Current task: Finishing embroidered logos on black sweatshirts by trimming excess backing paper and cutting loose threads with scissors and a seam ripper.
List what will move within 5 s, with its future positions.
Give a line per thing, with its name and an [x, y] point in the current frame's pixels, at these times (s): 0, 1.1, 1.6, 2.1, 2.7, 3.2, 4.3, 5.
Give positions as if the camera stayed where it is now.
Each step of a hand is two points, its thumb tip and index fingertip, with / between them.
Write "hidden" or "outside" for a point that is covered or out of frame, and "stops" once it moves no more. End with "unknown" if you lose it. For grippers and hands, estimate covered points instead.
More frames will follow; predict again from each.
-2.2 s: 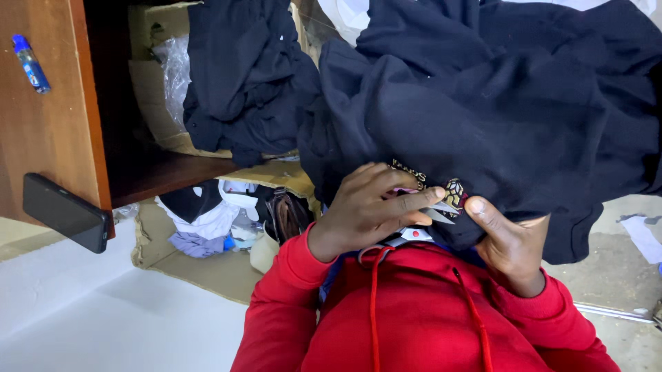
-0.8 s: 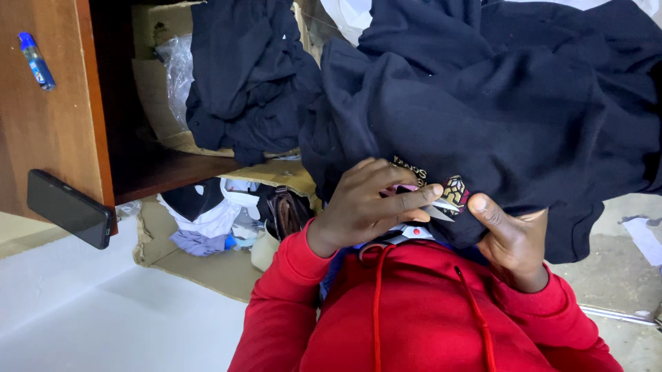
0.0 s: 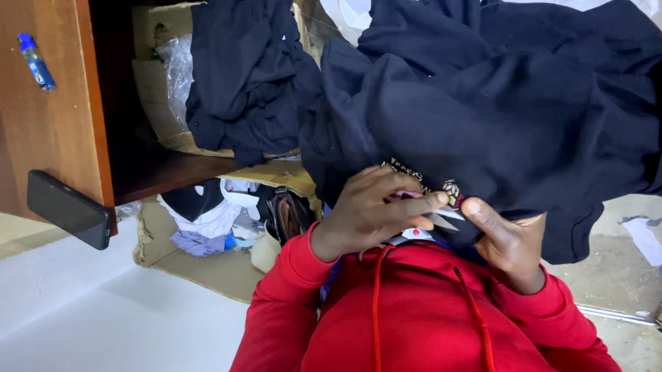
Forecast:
black embroidered sweatshirt: [455, 124] [455, 125] [455, 124] [456, 125] [459, 124] [445, 134] [442, 121] [439, 123]
small pink thread snips: [433, 212] [432, 208] [435, 211] [437, 213] [434, 208] [395, 178] [444, 197] [442, 198]
left hand: [431, 222]/[443, 197] [429, 221]/[439, 193] [435, 222]/[443, 196] [430, 221]/[442, 193] [440, 215]/[437, 196] [399, 186]/[400, 159] [455, 206]/[445, 182] [450, 207]/[440, 184]
right hand: [467, 199]/[481, 166] [472, 200]/[493, 155] [476, 199]/[493, 154] [471, 199]/[488, 154] [475, 195]/[492, 156] [440, 225]/[442, 189] [504, 184]/[507, 162] [497, 184]/[495, 166]

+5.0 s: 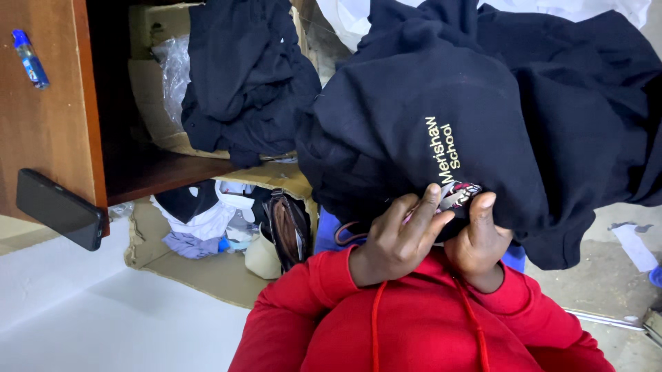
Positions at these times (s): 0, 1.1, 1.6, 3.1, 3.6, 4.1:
black embroidered sweatshirt: [437, 129] [434, 130] [434, 131] [455, 132] [458, 136] [468, 134]
small pink thread snips: [440, 204] [435, 202] [436, 203] hidden hidden [358, 209]
left hand: [448, 213]/[437, 189] [440, 212]/[434, 191] [442, 213]/[433, 192] [403, 166]/[405, 145] [411, 173]/[412, 140] [376, 199]/[384, 175]
right hand: [493, 190]/[491, 173] [489, 200]/[489, 185] [485, 209]/[482, 196] [497, 187]/[492, 173] [514, 197]/[500, 183] [484, 229]/[485, 198]

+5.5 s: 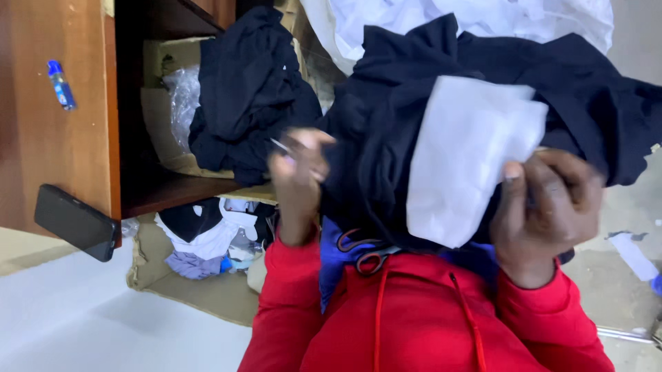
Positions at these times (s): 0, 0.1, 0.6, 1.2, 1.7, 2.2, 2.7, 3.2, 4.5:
black embroidered sweatshirt: [419, 139] [416, 140] [406, 140] [409, 134] [403, 135] [400, 133] [405, 132] [413, 140] [413, 137]
small pink thread snips: [288, 153] [360, 182] [382, 168] [368, 161] [355, 156] [386, 143] [383, 150] hidden hidden
white backing paper sheet: [468, 155] [441, 157] [429, 155] [426, 165] [418, 185] [430, 183] [424, 186] [447, 173] [451, 182]
left hand: [313, 139]/[331, 142] [379, 180]/[382, 157] [411, 181]/[395, 144] [385, 171]/[380, 168] [397, 165]/[394, 145] [419, 150]/[423, 156] [423, 153]/[418, 161] [363, 292]/[368, 290] [442, 180]/[431, 165]
right hand: [517, 162]/[519, 171] [489, 168]/[491, 180] [447, 169]/[436, 184] [466, 156]/[466, 148] [427, 152]/[445, 148] [429, 146]/[443, 164] [424, 149]/[439, 159] [446, 123]/[454, 130] [459, 170]/[464, 189]

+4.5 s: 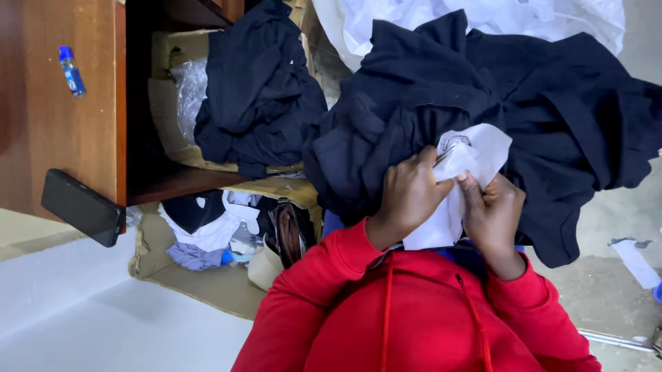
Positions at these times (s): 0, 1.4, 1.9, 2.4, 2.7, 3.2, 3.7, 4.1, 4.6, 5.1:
black embroidered sweatshirt: [419, 134] [412, 133] [420, 132] [422, 139] [406, 144] [409, 153] [410, 149] [410, 148] [402, 150] [396, 143]
large black-handled scissors: [374, 248] [374, 248] [374, 248] [374, 248] [381, 245] [376, 241] [375, 227] [384, 218] [397, 205] [404, 196]
white backing paper sheet: [455, 181] [454, 136] outside hidden hidden hidden hidden hidden hidden hidden
narrow white backing strip: hidden hidden [436, 168] [440, 168] [440, 164] [447, 158] [442, 144] [451, 138] [432, 154] [417, 168]
left hand: [446, 178]/[435, 164] [429, 167]/[421, 121] outside [357, 68]/[345, 82] [371, 245]/[373, 240] [362, 262]/[360, 243] [357, 276]/[349, 264] [376, 266]/[367, 250] [394, 249]/[381, 238] [400, 240]/[386, 233]
right hand: [464, 168]/[469, 188] [456, 140]/[506, 114] [446, 108]/[472, 83] [470, 113]/[477, 114] [468, 189]/[464, 182] [442, 193]/[447, 194] [468, 155]/[462, 140] [479, 146]/[470, 135] [454, 163]/[447, 152] [429, 200]/[416, 190]

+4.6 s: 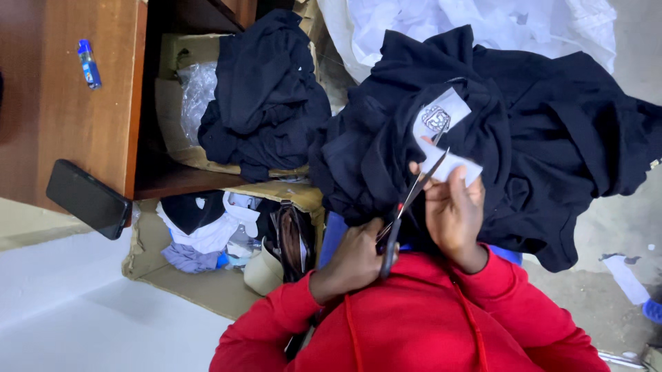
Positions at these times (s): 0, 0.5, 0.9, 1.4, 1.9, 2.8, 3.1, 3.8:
black embroidered sweatshirt: [414, 150] [408, 143] [417, 151] [426, 153] stops
small pink thread snips: hidden hidden hidden hidden [377, 154] [372, 140] [388, 169] [356, 161]
large black-handled scissors: [400, 209] [407, 200] [373, 153] [445, 112] [407, 120] [399, 95] [429, 123] [362, 113]
narrow white backing strip: [443, 155] [428, 168] [401, 174] [420, 171] [423, 190] [424, 220] [417, 222] [430, 208]
left hand: [399, 249]/[386, 239] [406, 240]/[391, 234] [378, 186]/[372, 175] [418, 137]/[414, 126] [414, 179]/[411, 160] [415, 158]/[408, 155] [427, 193]/[426, 167] [400, 165]/[382, 174]
right hand: [464, 164]/[457, 153] [439, 198]/[425, 189] [405, 208]/[408, 216] [443, 209]/[438, 194] [439, 171]/[432, 179] [434, 203]/[441, 212] [428, 214]/[424, 222] [437, 211]/[435, 220]

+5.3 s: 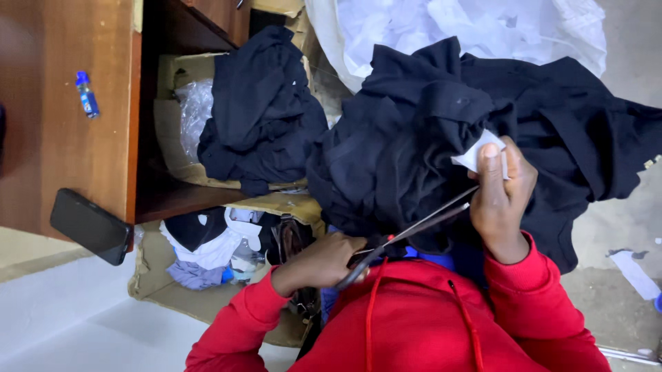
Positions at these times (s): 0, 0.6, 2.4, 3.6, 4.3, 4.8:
black embroidered sweatshirt: [414, 155] [415, 150] [377, 82] [259, 117] stops
small pink thread snips: hidden hidden [290, 133] [337, 185] hidden hidden
large black-handled scissors: [391, 240] [398, 200] [248, 88] [363, 164] [422, 250] [424, 242]
narrow white backing strip: [480, 154] [456, 162] [467, 174] [449, 262] [486, 70] hidden
left hand: [367, 271]/[357, 260] [381, 242]/[364, 225] [269, 123]/[273, 126] [340, 186]/[332, 162] [390, 251]/[392, 245] [406, 219]/[403, 190]
right hand: [492, 146]/[475, 170] [465, 163]/[459, 180] [476, 163]/[492, 200] [446, 261]/[458, 271] [489, 32]/[490, 41] outside

